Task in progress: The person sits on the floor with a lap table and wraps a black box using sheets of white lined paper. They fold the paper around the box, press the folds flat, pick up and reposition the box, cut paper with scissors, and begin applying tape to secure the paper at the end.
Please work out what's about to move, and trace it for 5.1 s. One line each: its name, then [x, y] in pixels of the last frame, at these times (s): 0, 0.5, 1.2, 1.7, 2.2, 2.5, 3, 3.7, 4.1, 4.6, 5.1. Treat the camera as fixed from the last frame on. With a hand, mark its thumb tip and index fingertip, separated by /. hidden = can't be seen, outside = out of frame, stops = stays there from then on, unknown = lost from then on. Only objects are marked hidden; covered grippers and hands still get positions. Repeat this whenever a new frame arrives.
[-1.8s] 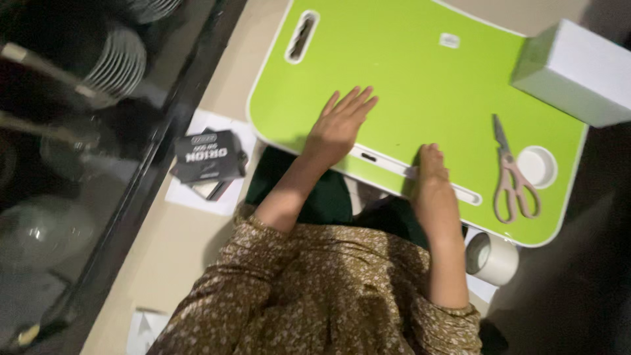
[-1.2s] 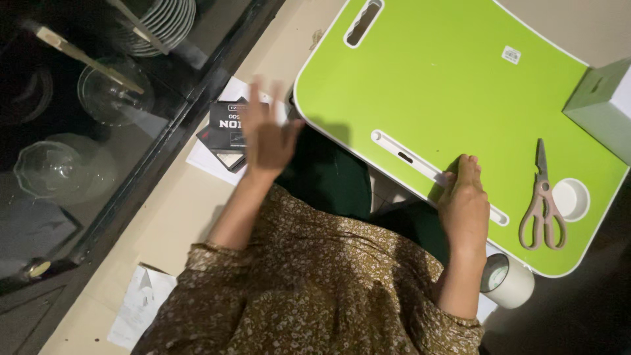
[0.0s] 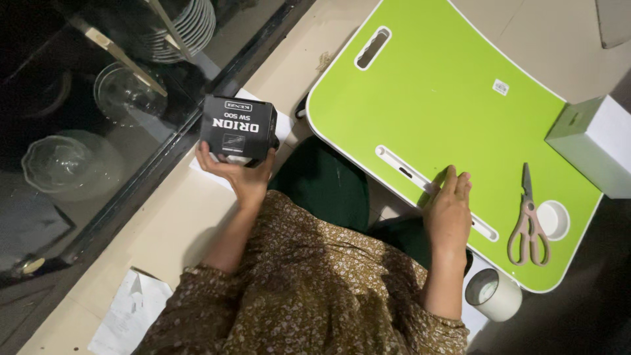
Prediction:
black ORION box: [238, 129] [376, 99] [483, 121] [483, 125] [482, 128] [476, 128] stops
white lined paper sheet: [475, 316] [475, 316] [475, 316] [475, 316] [475, 316] [475, 316] [475, 316] [475, 316] [482, 296] [515, 292] outside
left hand: [271, 148]/[202, 143] [389, 140]/[339, 95] [432, 154]/[421, 100] [431, 148]/[437, 124] [422, 142]/[425, 123] [421, 140]/[427, 124] [412, 135]/[416, 121] [408, 132]/[411, 122] [411, 132]/[415, 122] [413, 128]/[420, 115] [443, 157]/[452, 149]
right hand: [438, 188]/[455, 168] [431, 185]/[451, 169] [429, 179]/[463, 162] [478, 168]/[524, 158] [485, 188]/[512, 171] [570, 248]/[584, 233] [508, 296]/[512, 293] [459, 312]/[486, 347] [459, 310]/[486, 343] [522, 319]/[526, 324] [605, 312]/[607, 323]

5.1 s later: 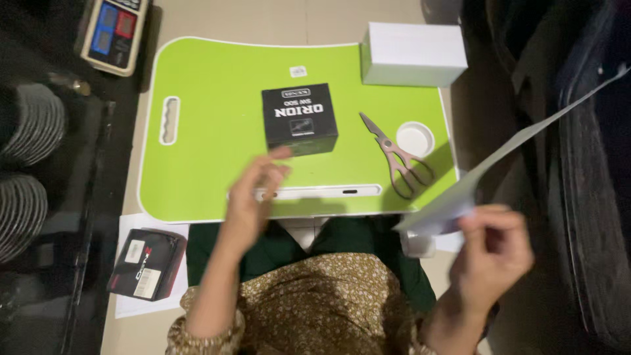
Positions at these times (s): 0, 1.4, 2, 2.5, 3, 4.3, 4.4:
white lined paper sheet: [503, 153] [299, 184] [306, 188] [322, 182] [333, 191] [199, 122] [173, 117]
left hand: [277, 174]/[286, 160] [325, 233]/[331, 198] [321, 231]/[320, 187] [325, 248]/[322, 190] [332, 253]/[325, 192] [207, 190]/[221, 185] [193, 177]/[201, 170]
right hand: [465, 214]/[472, 221] [332, 237]/[334, 223] [330, 243]/[326, 248] [346, 234]/[335, 239] [348, 234]/[353, 239] [376, 182]/[386, 174] [362, 170]/[379, 154]

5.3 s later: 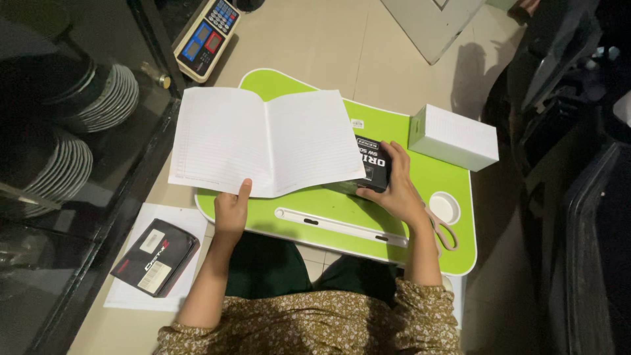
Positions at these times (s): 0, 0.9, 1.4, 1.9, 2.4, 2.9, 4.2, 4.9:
black ORION box: [369, 166] [374, 148] [336, 160] [334, 158] [332, 155] [329, 155] [326, 151] [315, 149]
white lined paper sheet: [268, 141] [299, 158] [294, 161] [289, 159] [289, 158] [281, 160] stops
left hand: [248, 182]/[246, 183] [283, 204]/[271, 197] [224, 187]/[172, 177] [282, 181]/[269, 151] [304, 185]/[295, 160] [303, 187]/[292, 164] [302, 186]/[288, 156] [293, 182]/[279, 158]
right hand: [358, 194]/[386, 143] [366, 181]/[424, 151] [338, 196]/[387, 157] [349, 197]/[368, 174] [353, 193]/[362, 193] [350, 192]/[361, 199] [348, 195]/[359, 171] [347, 192]/[345, 164]

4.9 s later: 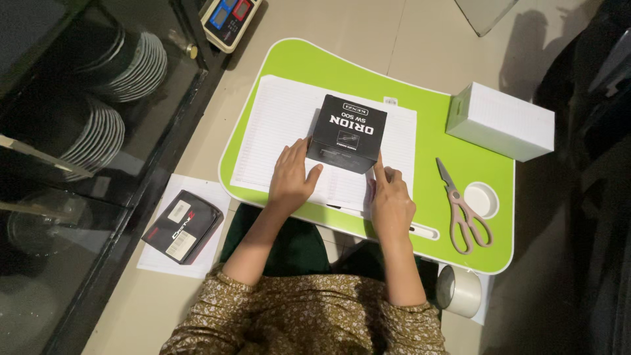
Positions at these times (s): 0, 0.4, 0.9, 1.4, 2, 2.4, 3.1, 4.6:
black ORION box: [347, 134] [348, 134] [348, 134] [348, 134] [372, 142] [380, 159] [373, 165] [379, 169]
white lined paper sheet: [311, 143] [311, 143] [313, 159] [327, 169] [348, 169] [349, 175] [359, 199] [359, 183]
left hand: [319, 166]/[306, 138] [306, 164]/[289, 133] [274, 168]/[243, 134] [285, 164]/[243, 125] [320, 205]/[276, 154] [301, 197]/[284, 159] [302, 202]/[304, 191] [309, 190]/[301, 180]
right hand: [377, 182]/[378, 151] [373, 185]/[383, 158] [374, 176]/[399, 143] [341, 198]/[374, 167] [368, 218]/[362, 208] [425, 219]/[407, 217] [375, 212]/[404, 148] [461, 228]/[431, 187]

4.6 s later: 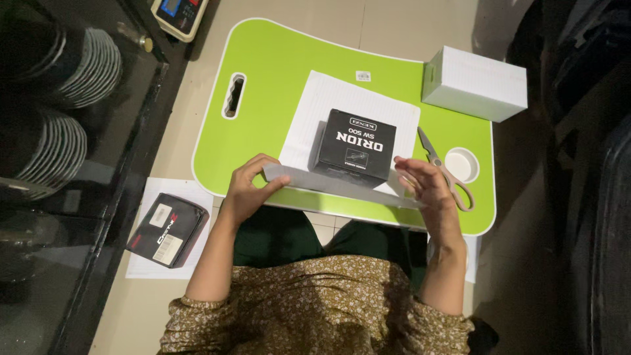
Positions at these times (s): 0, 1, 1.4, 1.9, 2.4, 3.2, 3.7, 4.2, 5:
black ORION box: [355, 149] [365, 138] [372, 138] [374, 137] [376, 141] [354, 147] stops
white lined paper sheet: [330, 168] [362, 163] [357, 165] [360, 165] [349, 166] [349, 158] [346, 154] [341, 143] [342, 151]
left hand: [288, 179]/[279, 170] [359, 171]/[354, 138] [361, 161]/[356, 149] [362, 159]/[351, 150] [356, 150]/[357, 134] [357, 192]/[349, 156] [362, 190]/[349, 151] [364, 188]/[354, 148] [357, 187]/[349, 150]
right hand: [441, 198]/[410, 160] [402, 175]/[407, 168] [403, 175]/[407, 168] [410, 169]/[436, 162] [360, 181]/[363, 167] [364, 185]/[359, 165] [365, 107]/[364, 101] [355, 120]/[368, 90] [365, 123]/[368, 118]

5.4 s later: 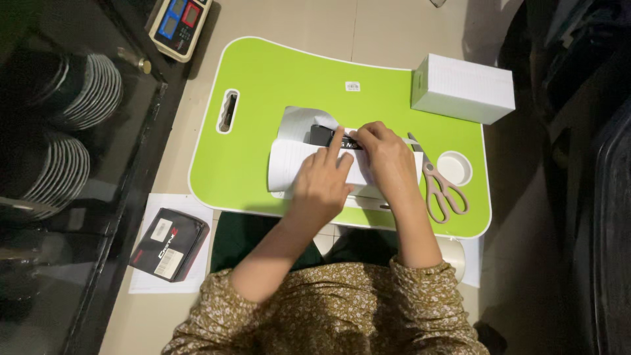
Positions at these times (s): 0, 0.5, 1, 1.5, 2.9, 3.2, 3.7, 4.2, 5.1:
black ORION box: [333, 139] [333, 139] [333, 139] [333, 139] [333, 139] [333, 139] [333, 139] [346, 152] [348, 146]
left hand: [350, 189]/[343, 160] [349, 181]/[345, 147] [322, 128]/[324, 129] [316, 133]/[319, 130] [345, 165]/[345, 143] [342, 161]/[341, 147] [341, 161]/[339, 147] [339, 156]/[337, 145] [341, 152]/[336, 150]
right hand: [364, 148]/[354, 134] [359, 157]/[356, 143] [359, 153]/[358, 144] [360, 153]/[359, 143] [358, 154]/[359, 146] [352, 164]/[362, 151] [360, 162]/[376, 159] [361, 161]/[374, 152] [355, 149]/[355, 141]

